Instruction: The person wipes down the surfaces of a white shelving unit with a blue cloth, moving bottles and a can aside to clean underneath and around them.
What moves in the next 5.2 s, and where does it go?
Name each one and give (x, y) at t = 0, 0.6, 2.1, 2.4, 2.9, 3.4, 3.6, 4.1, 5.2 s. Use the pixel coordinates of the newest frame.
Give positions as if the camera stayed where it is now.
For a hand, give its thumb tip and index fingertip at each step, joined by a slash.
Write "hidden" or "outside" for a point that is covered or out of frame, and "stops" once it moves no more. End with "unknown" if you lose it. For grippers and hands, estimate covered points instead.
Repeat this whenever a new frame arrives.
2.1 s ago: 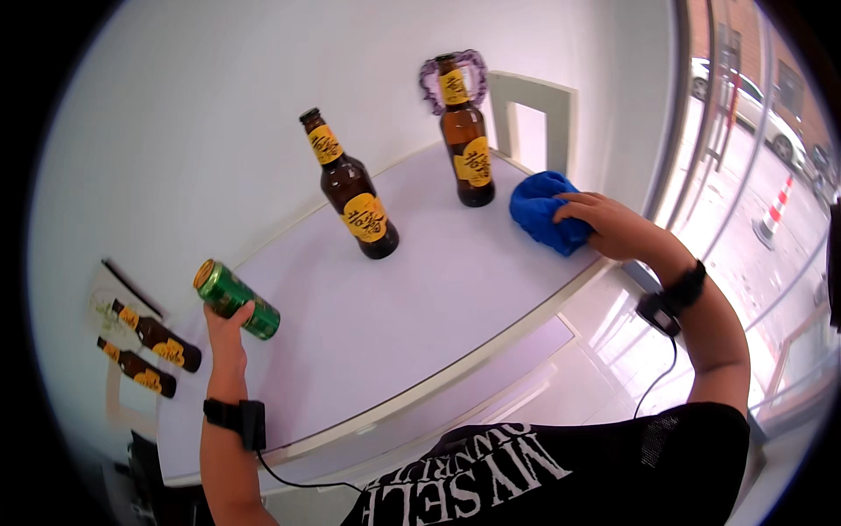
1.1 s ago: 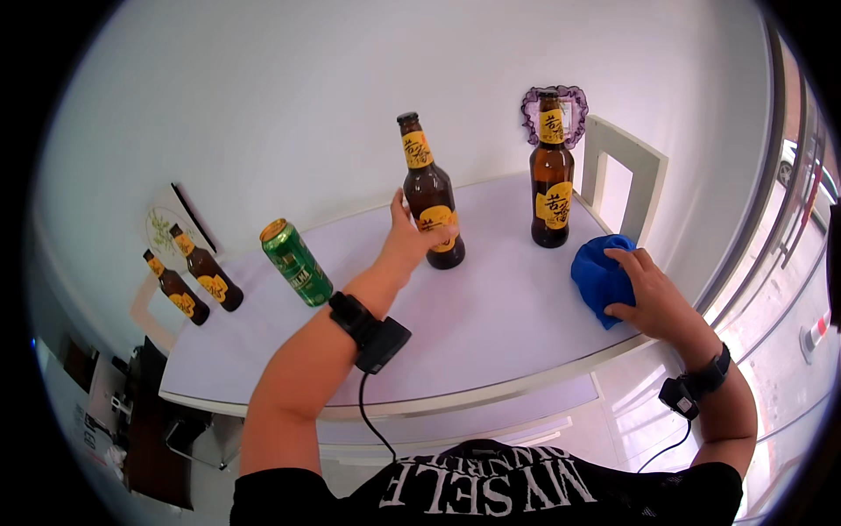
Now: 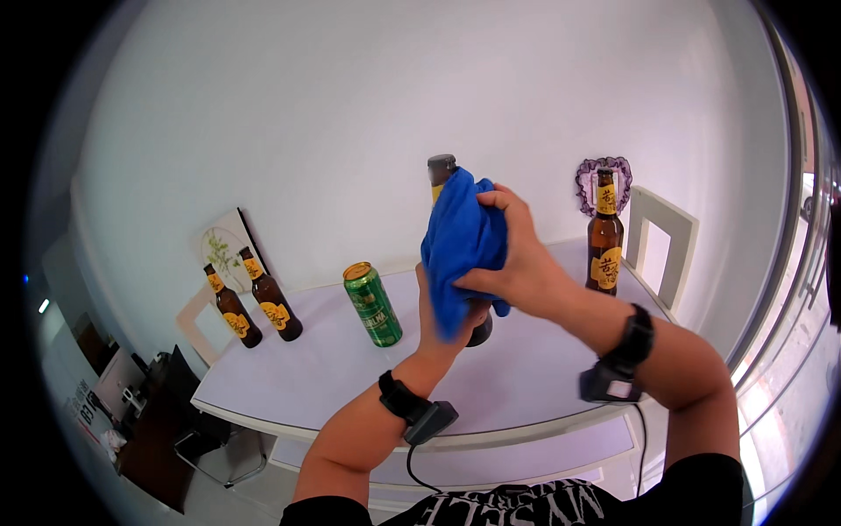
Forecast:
blue cloth: (461, 245) (487, 253) (440, 279) (480, 256) (459, 335) (497, 260) (570, 244) (524, 295) (566, 375)
brown beer bottle with yellow label: (457, 256) (472, 290) (399, 252) (388, 248) (390, 251) (409, 259) (421, 260) (426, 264) (434, 279)
left hand: (491, 291)/(452, 259) (469, 332)/(494, 291) (433, 266)/(406, 245) (416, 257)/(377, 243) (429, 263)/(385, 247) (445, 280)/(403, 257) (449, 283)/(405, 259) (455, 286)/(413, 264) (455, 294)/(417, 261)
right hand: (460, 274)/(485, 195) (501, 243)/(464, 226) (451, 274)/(431, 244) (486, 271)/(465, 238) (456, 377)/(433, 354) (498, 280)/(485, 265) (552, 260)/(556, 253) (513, 320)/(504, 305) (585, 413)/(552, 395)

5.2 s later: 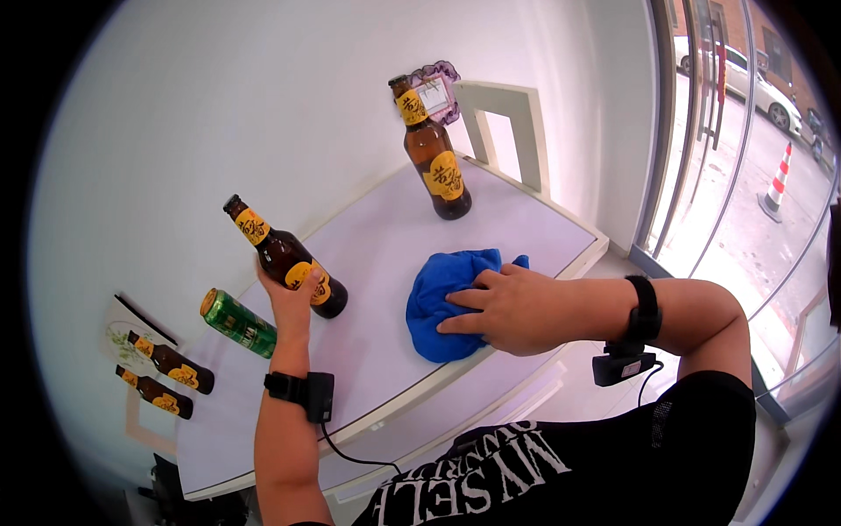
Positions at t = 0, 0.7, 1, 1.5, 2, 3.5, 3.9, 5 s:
blue cloth: (451, 302) (456, 297) (461, 296) (442, 216) (429, 154) (559, 233) stops
brown beer bottle with yellow label: (289, 262) (332, 227) stops
brown beer bottle with yellow label: (431, 153) (431, 153) (437, 150) (363, 160) (326, 234) (436, 154) stops
left hand: (312, 267)/(266, 253) (451, 178)/(402, 164) (459, 178)/(430, 157) (399, 198)/(364, 171) (386, 280)/(349, 242) (432, 181)/(377, 137) (305, 275)/(247, 264) (341, 260)/(294, 232)
right hand: (491, 334)/(446, 328) (478, 353)/(444, 329) (484, 346)/(446, 327) (459, 233)/(427, 227) (428, 160)/(428, 156) (585, 269)/(568, 242) (590, 264)/(571, 236) (581, 269)/(571, 240)

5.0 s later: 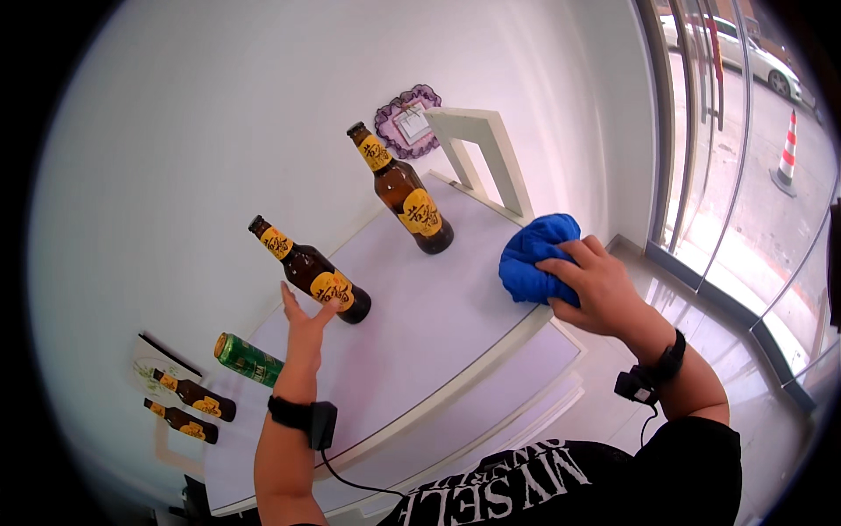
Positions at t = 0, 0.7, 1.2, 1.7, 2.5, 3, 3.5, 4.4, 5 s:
blue cloth: (539, 258) (632, 339) (478, 515) outside (507, 514) outside (668, 253) (473, 115) (469, 111)
left hand: (333, 302)/(290, 278) (394, 517)/(403, 461) (455, 501)/(459, 486) (454, 525)/(473, 516) outside/(502, 502) outside/(514, 512) (436, 479)/(444, 467) outside outside
right hand: (562, 298)/(547, 269) (675, 322)/(638, 294) (469, 502)/(473, 496) (507, 522)/outside outside outside (632, 270)/(635, 204) (449, 134)/(439, 137) (447, 137)/(425, 112)

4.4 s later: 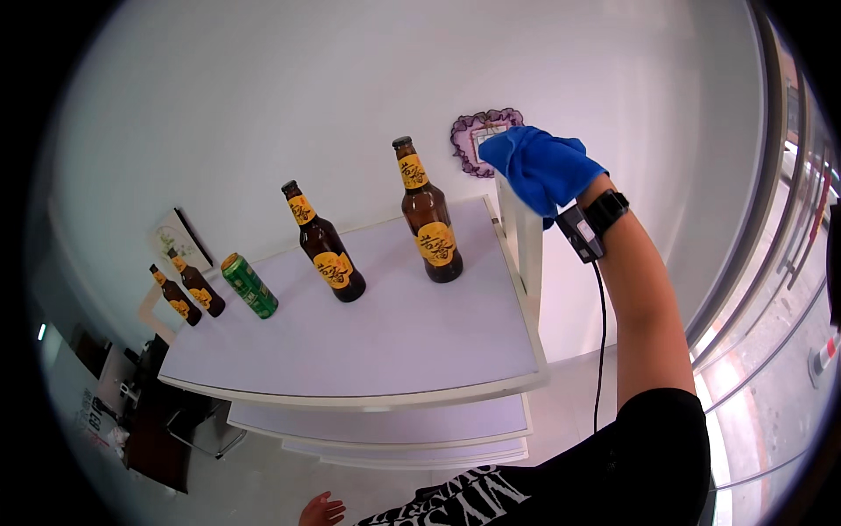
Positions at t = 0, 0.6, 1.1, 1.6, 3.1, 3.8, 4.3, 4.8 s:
blue cloth: (540, 166) (544, 157) (561, 270) (584, 407) (426, 410) (369, 412) (305, 412) (245, 412)
left hand: (322, 501)/(328, 493) (322, 502)/(327, 496) (320, 499)/(328, 495) (326, 503)/(337, 500) outside (243, 442)/(247, 441) (256, 420)/(256, 413) (259, 423)/(258, 411)
right hand: (508, 174)/(497, 172) (510, 172)/(501, 138) (536, 303)/(520, 258) (569, 394)/(560, 385) (418, 404)/(418, 403) (366, 401)/(362, 393) (303, 416)/(302, 407) (245, 415)/(242, 404)

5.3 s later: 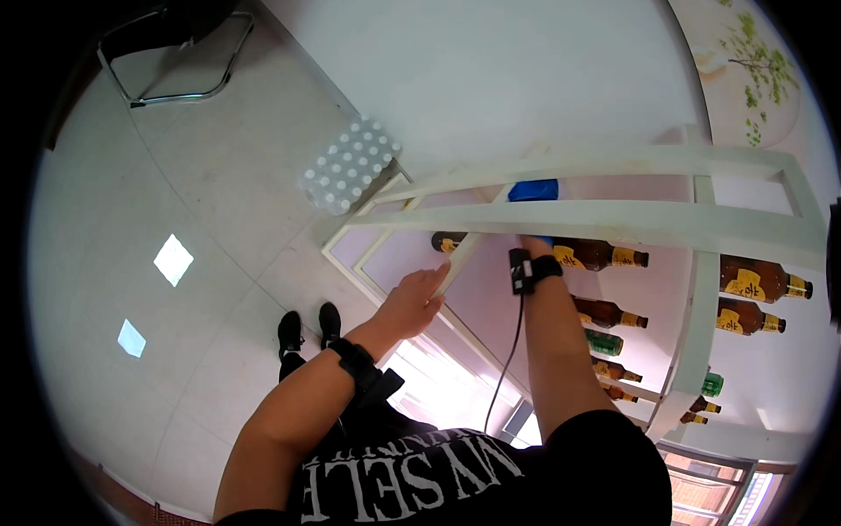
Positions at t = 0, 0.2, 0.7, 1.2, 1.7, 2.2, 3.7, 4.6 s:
blue cloth: (534, 193) (544, 188) (562, 195) (492, 257) (467, 300) (538, 388) (560, 395) (517, 342)
left hand: (442, 300)/(446, 263) (440, 304)/(443, 265) (437, 306)/(441, 266) (431, 294)/(435, 258) (423, 279)/(426, 244) (406, 248)/(398, 216) (483, 387)/(490, 367) (562, 268)/(560, 228)
right hand: (519, 189)/(527, 187) (525, 169)/(536, 169) (552, 155)/(561, 147) (479, 242)/(503, 222) (442, 317)/(463, 281) (526, 381)/(540, 368) (593, 394)/(586, 379) (494, 354)/(516, 335)

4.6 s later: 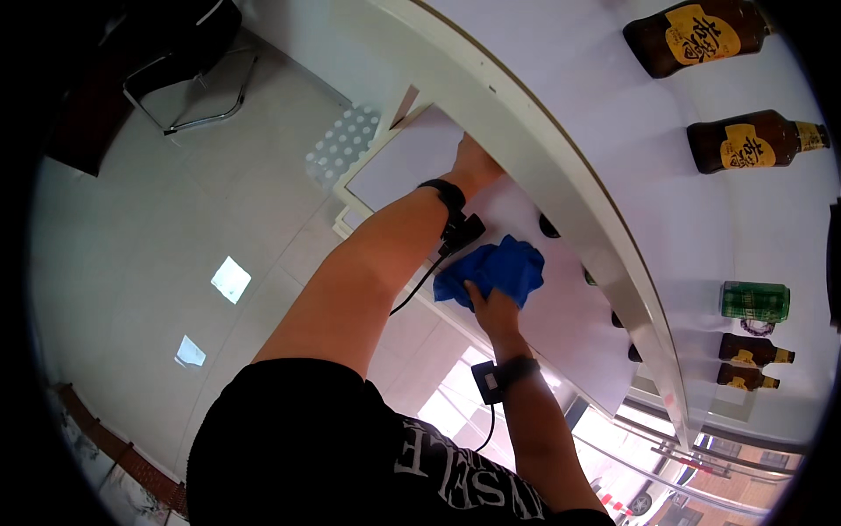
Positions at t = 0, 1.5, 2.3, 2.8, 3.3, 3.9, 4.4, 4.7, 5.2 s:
blue cloth: (495, 271) (474, 295) (507, 269) (489, 264) (500, 225) (514, 106) (543, 99) (580, 161) (531, 182)
brown beer bottle with yellow label: hidden (426, 320) (489, 195) (500, 135) (511, 120) (506, 125) stops
left hand: (522, 167)/(505, 126) (414, 368)/(403, 315) (446, 234)/(452, 176) (482, 163)/(484, 121) (485, 154)/(487, 117) (425, 199)/(407, 155) stops
right hand: (466, 284)/(495, 263) (445, 298)/(486, 261) (489, 287)/(521, 253) (457, 295)/(479, 264) (478, 249)/(493, 223) (508, 143)/(507, 122) (541, 142)/(550, 132) (563, 164)/(569, 167) (510, 185)/(526, 189)

